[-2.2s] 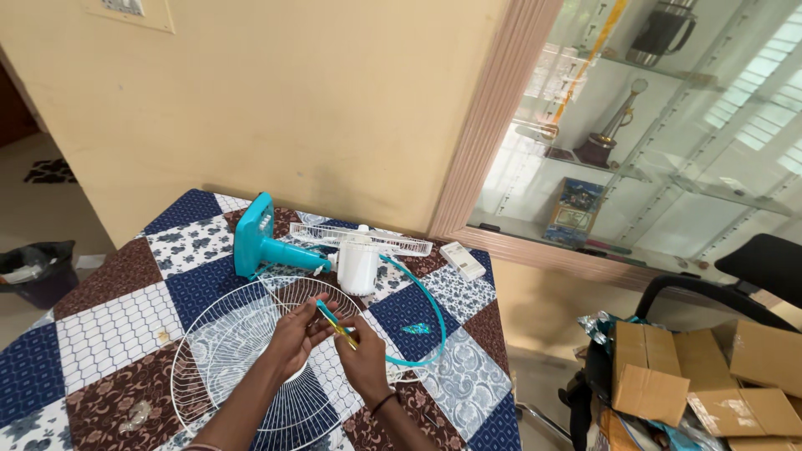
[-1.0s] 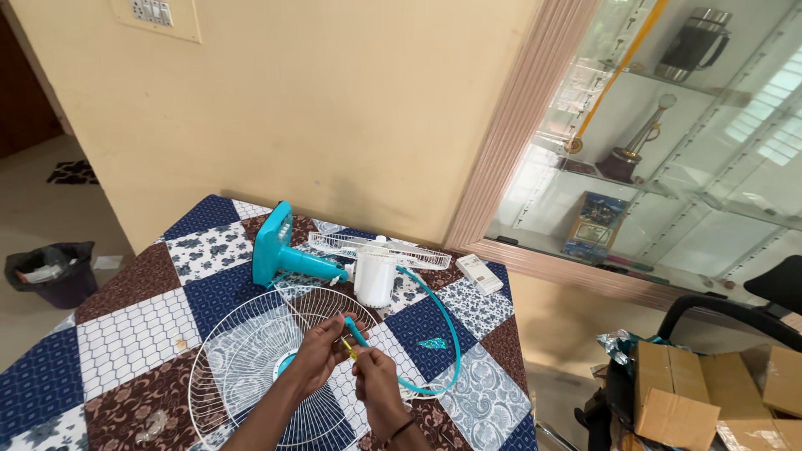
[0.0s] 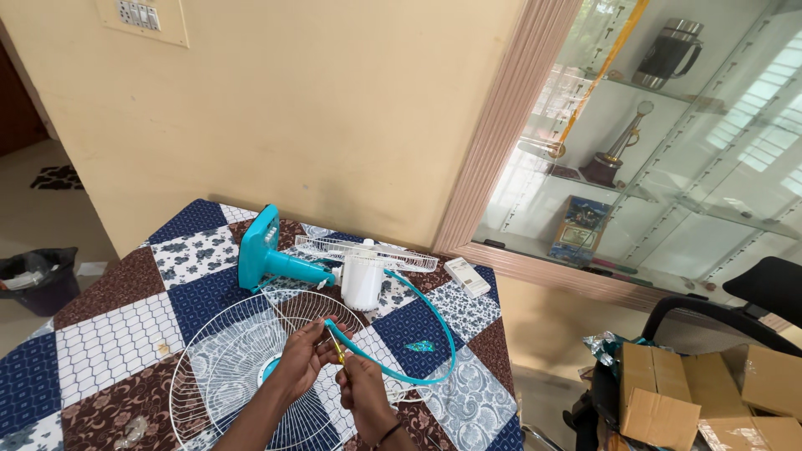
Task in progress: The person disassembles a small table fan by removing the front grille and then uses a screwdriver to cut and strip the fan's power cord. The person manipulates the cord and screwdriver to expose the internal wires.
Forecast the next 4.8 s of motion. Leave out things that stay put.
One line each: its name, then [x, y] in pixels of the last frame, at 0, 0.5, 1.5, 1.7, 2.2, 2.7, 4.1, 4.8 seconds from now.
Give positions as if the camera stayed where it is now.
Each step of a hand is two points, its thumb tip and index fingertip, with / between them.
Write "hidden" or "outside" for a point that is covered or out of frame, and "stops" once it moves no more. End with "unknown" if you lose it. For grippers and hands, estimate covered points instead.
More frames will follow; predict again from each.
right hand: [347, 356]/[334, 365] [350, 354]/[336, 364] [353, 361]/[348, 336] [341, 354]/[345, 340] [342, 350]/[340, 357] stops

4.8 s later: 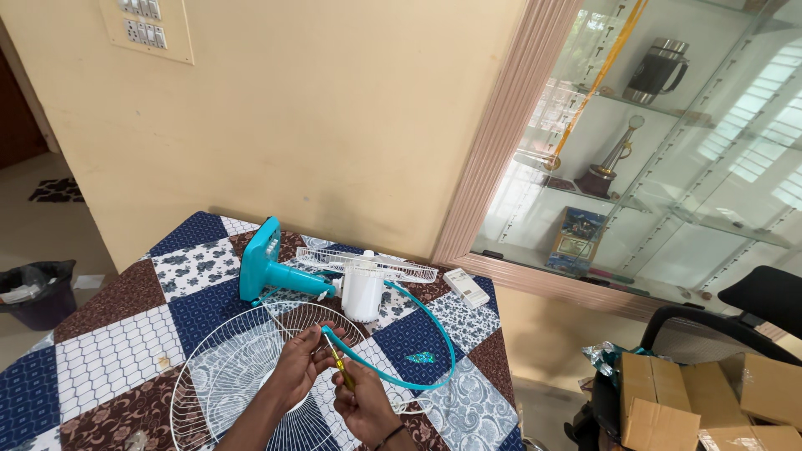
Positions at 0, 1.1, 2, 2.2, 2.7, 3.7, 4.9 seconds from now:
yellow-handled screwdriver: [341, 367] [341, 347] [338, 360] [336, 359] [337, 345] [334, 352] [332, 354]
right hand: [349, 359]/[339, 365] [349, 365]/[343, 343] [347, 354]/[335, 362] [342, 354]/[334, 361] [346, 358]/[344, 347] [341, 359]/[331, 364] [340, 359]/[330, 367]

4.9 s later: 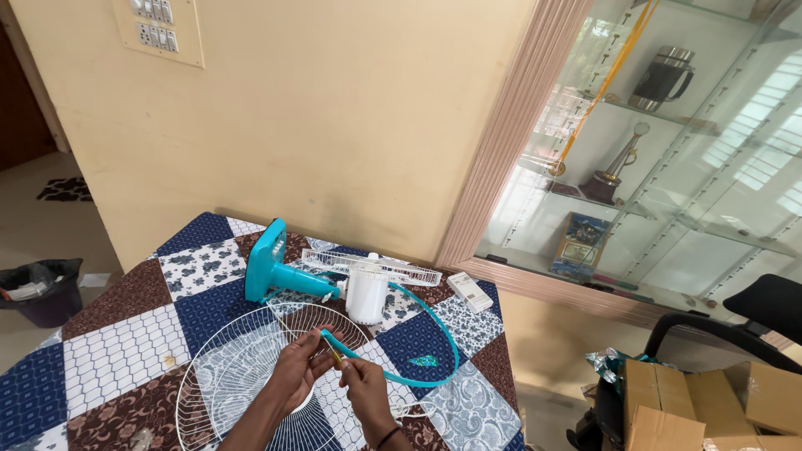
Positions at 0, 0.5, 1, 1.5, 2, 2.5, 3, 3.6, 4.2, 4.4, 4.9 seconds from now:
yellow-handled screwdriver: [336, 357] [344, 351] [350, 357] [337, 357] [338, 350] [345, 346] [349, 356] [344, 356] [341, 354] [339, 350] [348, 347]
teal plastic fan rim ring: [422, 383] [424, 388] [422, 383] [421, 380] [424, 380] [426, 388] [424, 377] [423, 366] [423, 368] [423, 372] [427, 380]
right hand: [344, 363]/[334, 370] [354, 369]/[348, 348] [346, 361]/[350, 354] [345, 358]/[330, 371] [343, 353]/[343, 357] [355, 358]/[353, 341] [346, 358]/[351, 350] [351, 354]/[342, 363] [348, 353]/[338, 357] [346, 353]/[338, 354] [351, 353]/[353, 347]

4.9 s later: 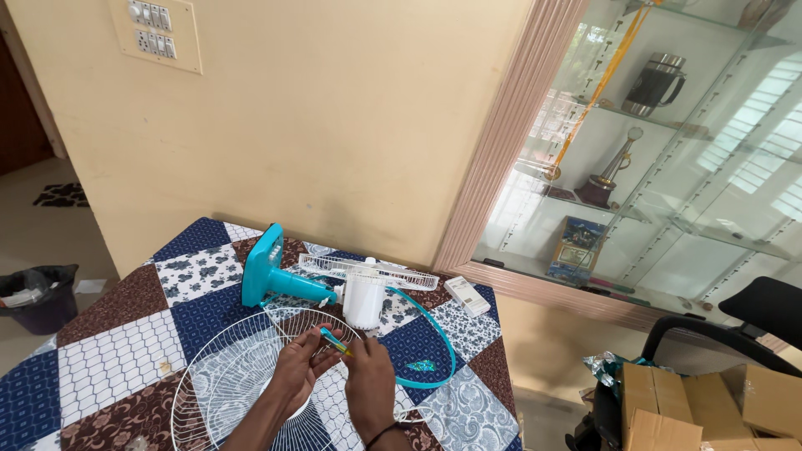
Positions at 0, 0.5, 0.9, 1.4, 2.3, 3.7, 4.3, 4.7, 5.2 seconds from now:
right hand: [347, 358]/[349, 352] [352, 365]/[347, 350] [351, 354]/[334, 363] [341, 360]/[329, 370] [346, 361]/[349, 354] [352, 353]/[344, 366] [345, 354]/[346, 361] [353, 352]/[357, 350] [349, 356]/[355, 354]

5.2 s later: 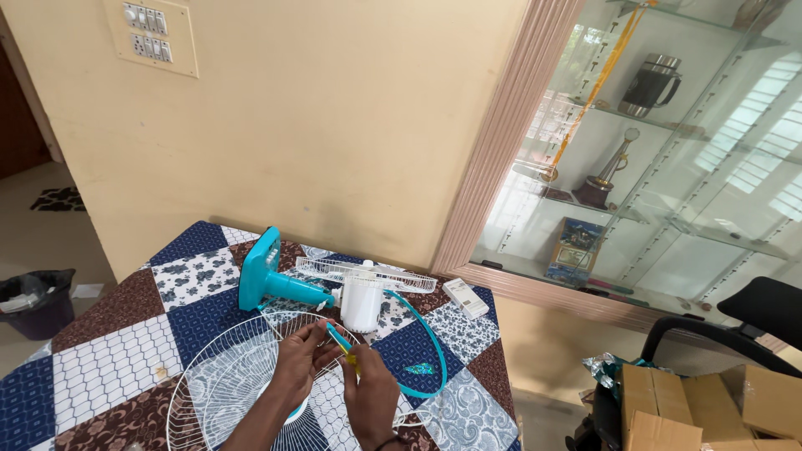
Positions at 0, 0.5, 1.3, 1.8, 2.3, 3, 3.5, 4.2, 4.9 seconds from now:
left hand: [320, 323]/[333, 326] [315, 326]/[331, 325] [314, 327]/[332, 327] [316, 326]/[332, 327] [317, 326]/[332, 327] [313, 327]/[318, 313] [312, 328]/[319, 321] [311, 329]/[323, 328] [314, 329]/[325, 334]
right hand: [347, 359]/[353, 358] [342, 362]/[338, 370] [349, 359]/[334, 369] [348, 357]/[333, 369] [340, 356]/[344, 359] stops

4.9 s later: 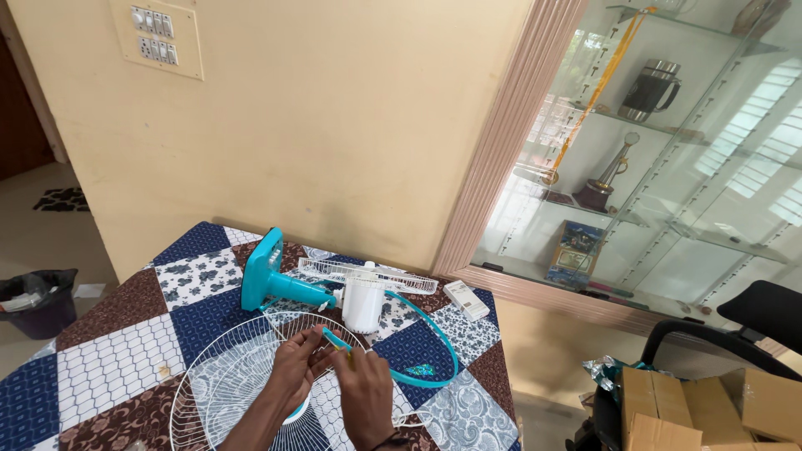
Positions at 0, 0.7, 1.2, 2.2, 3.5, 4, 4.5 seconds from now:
yellow-handled screwdriver: [342, 352] [339, 364] [337, 366] [342, 353] [336, 368] [336, 362] [346, 360]
right hand: [344, 369]/[341, 360] [346, 362]/[334, 375] [344, 362]/[332, 378] [351, 368]/[348, 355] [346, 365]/[336, 373] [343, 360]/[336, 372] [343, 371]/[343, 365]

